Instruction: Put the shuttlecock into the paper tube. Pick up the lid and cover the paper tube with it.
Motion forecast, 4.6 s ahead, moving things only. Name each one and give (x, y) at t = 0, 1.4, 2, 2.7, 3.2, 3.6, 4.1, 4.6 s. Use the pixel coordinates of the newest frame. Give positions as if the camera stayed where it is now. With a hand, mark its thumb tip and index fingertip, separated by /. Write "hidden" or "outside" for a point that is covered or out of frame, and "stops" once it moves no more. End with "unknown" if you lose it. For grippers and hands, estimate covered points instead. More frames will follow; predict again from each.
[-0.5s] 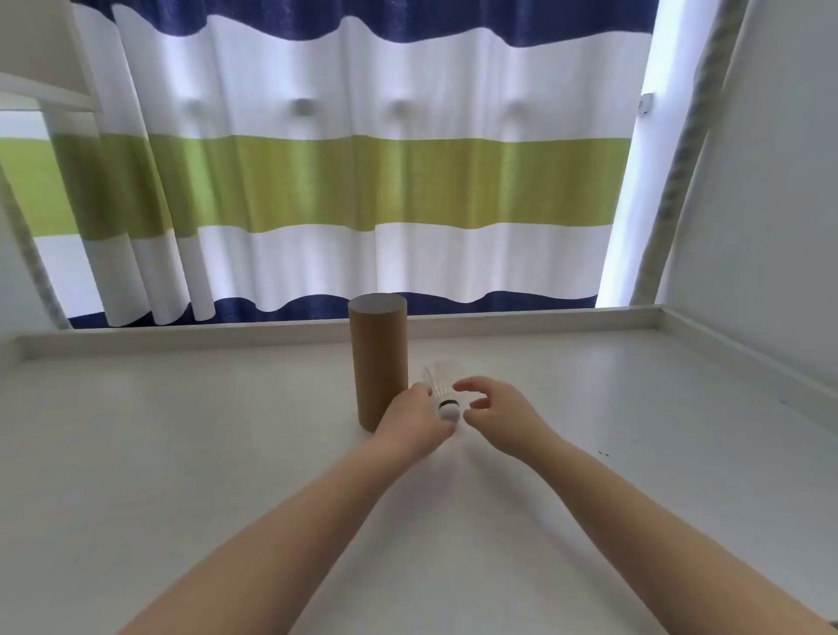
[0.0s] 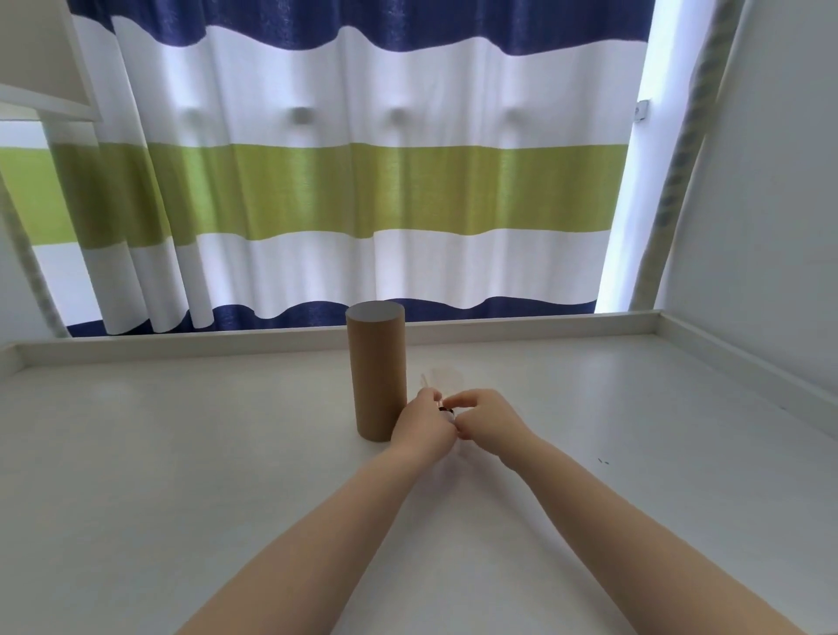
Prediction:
white shuttlecock: (443, 390) (377, 267) (381, 311) (378, 312) (375, 313) (375, 313) (375, 313) hidden
round white plastic lid: hidden (496, 417) (496, 417) (496, 417) (496, 417) (496, 421) (463, 366) (382, 291)
left hand: (449, 415)/(442, 392) (370, 265)/(375, 262) (345, 314)/(372, 326) (377, 321)/(396, 300) (488, 434)/(489, 405) (493, 424)/(486, 418) (452, 382)/(447, 378) (375, 301)/(370, 296)
right hand: (451, 420)/(438, 400) (386, 277)/(369, 246) (406, 329)/(390, 334) (434, 327)/(407, 303) (511, 427)/(499, 410) (501, 428)/(501, 428) (448, 388)/(463, 340) (379, 297)/(396, 267)

